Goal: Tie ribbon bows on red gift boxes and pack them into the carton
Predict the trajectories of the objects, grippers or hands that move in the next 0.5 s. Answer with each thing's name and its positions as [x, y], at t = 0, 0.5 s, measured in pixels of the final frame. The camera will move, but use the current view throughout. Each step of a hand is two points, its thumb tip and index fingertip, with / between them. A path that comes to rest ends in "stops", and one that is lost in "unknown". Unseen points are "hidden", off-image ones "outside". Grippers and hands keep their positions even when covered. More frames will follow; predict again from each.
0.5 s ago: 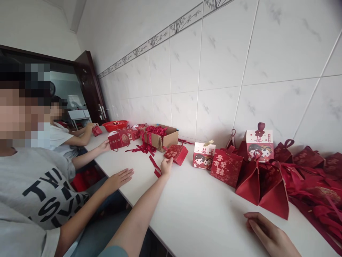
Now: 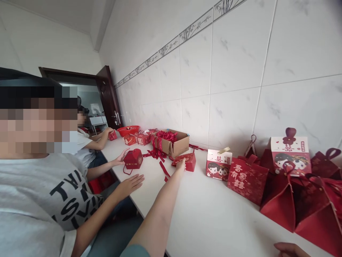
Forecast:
small red patterned gift box: [185, 161] [198, 158]
left hand: [141, 179]/[142, 178] [196, 165]/[194, 162]

